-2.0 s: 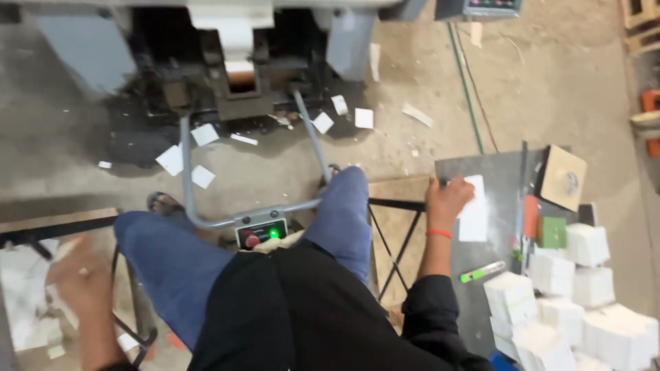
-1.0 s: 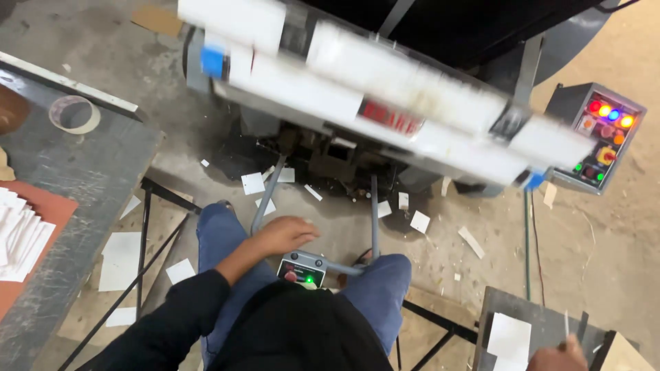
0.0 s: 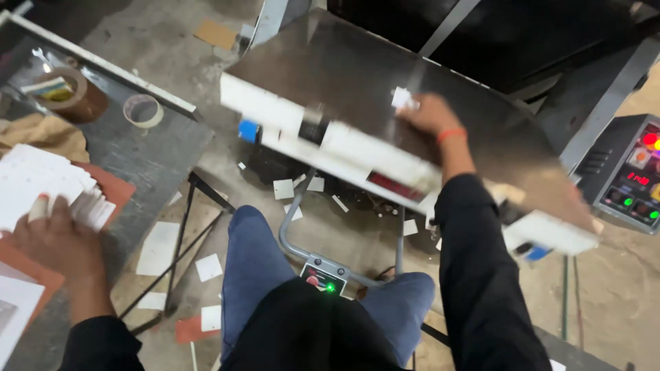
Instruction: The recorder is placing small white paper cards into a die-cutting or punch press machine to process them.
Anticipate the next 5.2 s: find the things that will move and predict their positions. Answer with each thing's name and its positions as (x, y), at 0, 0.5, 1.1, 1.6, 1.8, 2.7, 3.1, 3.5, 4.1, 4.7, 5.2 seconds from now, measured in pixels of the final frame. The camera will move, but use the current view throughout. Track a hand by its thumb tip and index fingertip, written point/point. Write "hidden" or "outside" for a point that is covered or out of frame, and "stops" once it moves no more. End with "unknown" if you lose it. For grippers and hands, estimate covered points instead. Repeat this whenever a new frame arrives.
small white paper card: (404, 100) hidden hidden (425, 83) (425, 83) (49, 187) hidden hidden hidden hidden hidden
small white paper card: outside outside outside (488, 270) (462, 202) (435, 66) (433, 67) (432, 68) (430, 69) (308, 213) (39, 200)
small white paper card: hidden hidden hidden outside outside outside outside outside outside (379, 164) (435, 62)
left hand: (72, 227)/(73, 213) (63, 226)/(69, 231) (311, 278)/(311, 272) (345, 251)/(351, 246) (397, 196)/(401, 185) (56, 229)/(51, 217) (242, 213)/(241, 209) (304, 261)/(304, 254) (339, 252)/(344, 249) (303, 241)/(315, 221) (71, 233)/(63, 221)
right hand: (399, 111)/(409, 104) (505, 310)/(510, 305) outside unknown

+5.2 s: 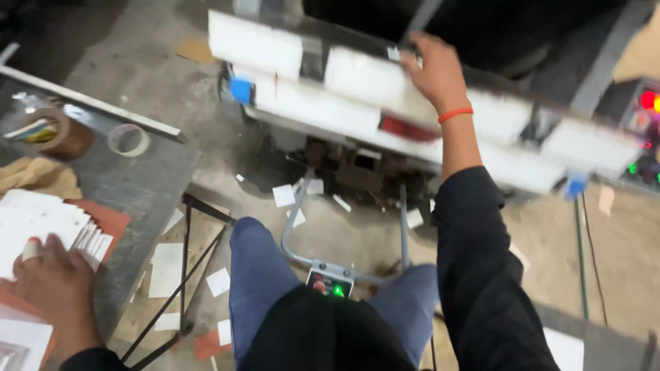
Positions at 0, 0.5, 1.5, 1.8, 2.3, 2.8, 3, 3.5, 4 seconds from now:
small white paper card: (400, 55) (401, 64) (402, 78) (375, 156) (80, 220) (32, 219) hidden hidden hidden
small white paper card: (564, 348) (545, 361) (448, 239) (400, 179) (369, 125) hidden hidden hidden outside
small white paper card: hidden hidden (545, 356) (545, 356) (545, 356) (545, 356) (548, 355) (559, 341) (603, 334)
left hand: (67, 261)/(58, 250) (270, 234)/(268, 225) (370, 255)/(374, 249) (381, 200)/(380, 168) (103, 249)/(94, 233) (163, 218)/(162, 209) (343, 299)/(389, 283) outside/(608, 338) (445, 267)/(491, 207)
right hand: (399, 69)/(409, 46) (510, 340)/(534, 353) unknown

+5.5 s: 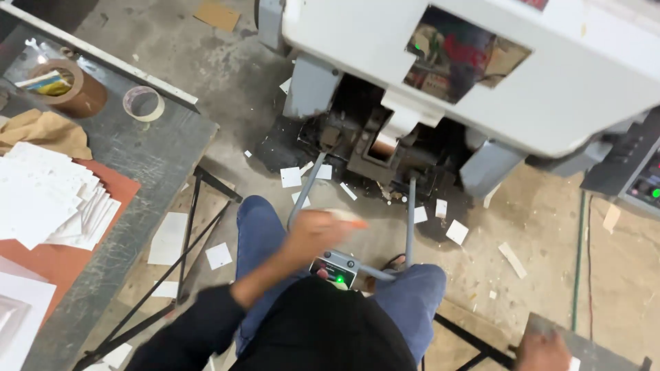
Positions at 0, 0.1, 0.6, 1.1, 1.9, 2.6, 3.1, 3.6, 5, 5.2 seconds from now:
small white paper card: hidden hidden hidden (400, 82) (74, 190) hidden hidden hidden hidden hidden
small white paper card: hidden (565, 359) (553, 354) (502, 278) (402, 128) hidden hidden (428, 83) hidden hidden
small white paper card: hidden hidden hidden (546, 360) hidden (569, 358) (567, 358) (621, 321) hidden hidden
left hand: (342, 229)/(349, 232) (388, 249)/(399, 262) outside (470, 278)/(475, 276) (102, 206)/(97, 197) (267, 208)/(264, 195) (318, 237)/(319, 230) (366, 233)/(368, 224) (193, 199)/(193, 185) (269, 209)/(270, 203)
right hand: (536, 332)/(539, 341) (534, 346)/(544, 364) (542, 362)/outside unknown

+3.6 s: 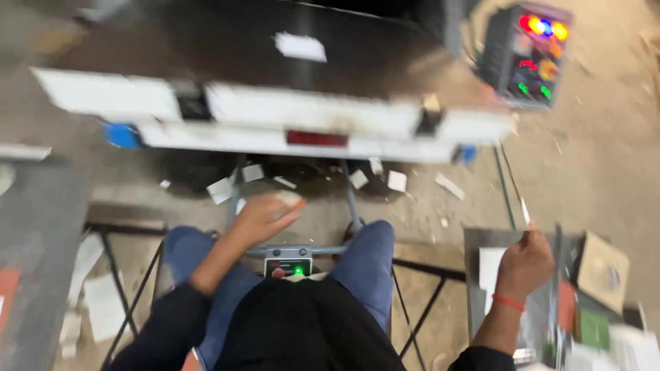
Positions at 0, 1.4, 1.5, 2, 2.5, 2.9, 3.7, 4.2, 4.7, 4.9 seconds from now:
small white paper card: (525, 212) hidden hidden hidden (297, 40) (283, 161) outside hidden hidden hidden
small white paper card: (492, 267) (492, 267) (504, 261) (496, 263) (400, 206) (301, 147) hidden hidden hidden hidden
small white paper card: hidden hidden hidden hidden (498, 264) (498, 264) (498, 264) (511, 254) (506, 260) (496, 261)
left hand: (295, 217)/(295, 207) (94, 251)/(88, 236) (194, 228)/(193, 221) (251, 239)/(249, 233) (292, 211)/(282, 211) (307, 206)/(302, 166) outside (242, 245)/(236, 232) (262, 246)/(260, 241) (258, 244)/(250, 250)
right hand: (525, 232)/(521, 223) (460, 217)/(461, 213) (482, 258)/(502, 267) (487, 267)/(492, 273) unknown

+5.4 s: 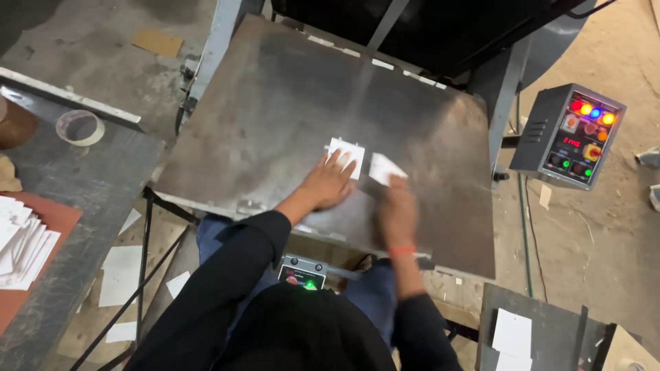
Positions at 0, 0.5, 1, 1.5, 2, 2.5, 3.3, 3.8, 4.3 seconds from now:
small white paper card: (345, 158) (81, 212) hidden hidden hidden hidden hidden hidden hidden
small white paper card: (387, 170) (358, 124) hidden hidden hidden (349, 153) outside (14, 237) (14, 237)
small white paper card: (513, 332) (513, 332) (513, 332) (522, 348) (522, 330) (405, 182) (387, 54) hidden hidden
small white paper card: hidden hidden hidden hidden hidden (529, 336) (529, 336) (529, 336) (532, 355)
left hand: (352, 188)/(353, 161) (89, 240)/(87, 221) (100, 227)/(104, 216) (291, 268)/(290, 262) (286, 250)/(281, 255) (365, 189)/(365, 171) (18, 283)/(3, 270) (402, 286)/(417, 298) (395, 278)/(417, 269)
right hand: (391, 197)/(390, 178) (361, 139)/(357, 128) (421, 175)/(417, 164) (507, 352)/(517, 360) (504, 337)/(514, 342) (415, 207)/(415, 187) (380, 64)/(389, 48) (475, 295)/(475, 282) (514, 349)/(524, 359)

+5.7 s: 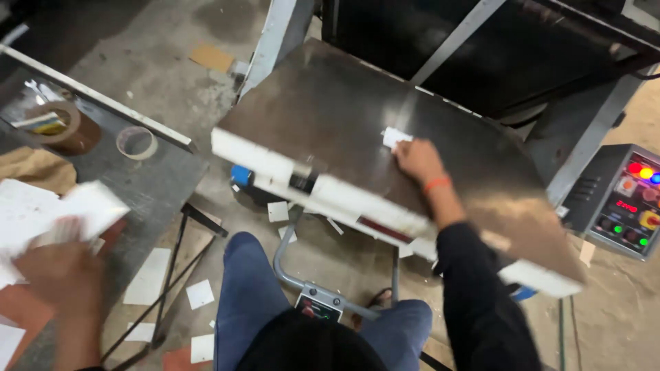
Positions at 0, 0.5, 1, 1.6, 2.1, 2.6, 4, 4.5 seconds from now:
small white paper card: (397, 139) hidden hidden hidden (368, 215) (19, 234) hidden hidden
small white paper card: hidden outside outside outside (383, 199) (399, 123) hidden (382, 189)
small white paper card: hidden hidden hidden outside outside hidden outside (436, 216)
left hand: (96, 244)/(89, 235) (106, 249)/(105, 235) (301, 267)/(301, 259) (319, 263)/(311, 263) (361, 259)/(366, 222) (56, 262)/(51, 244) (299, 266)/(294, 264) (390, 225)/(395, 202)
right hand: (395, 148)/(399, 147) (455, 218)/(455, 212) outside outside (385, 215)/(384, 201) (393, 133)/(401, 128) outside (434, 236)/(436, 218)

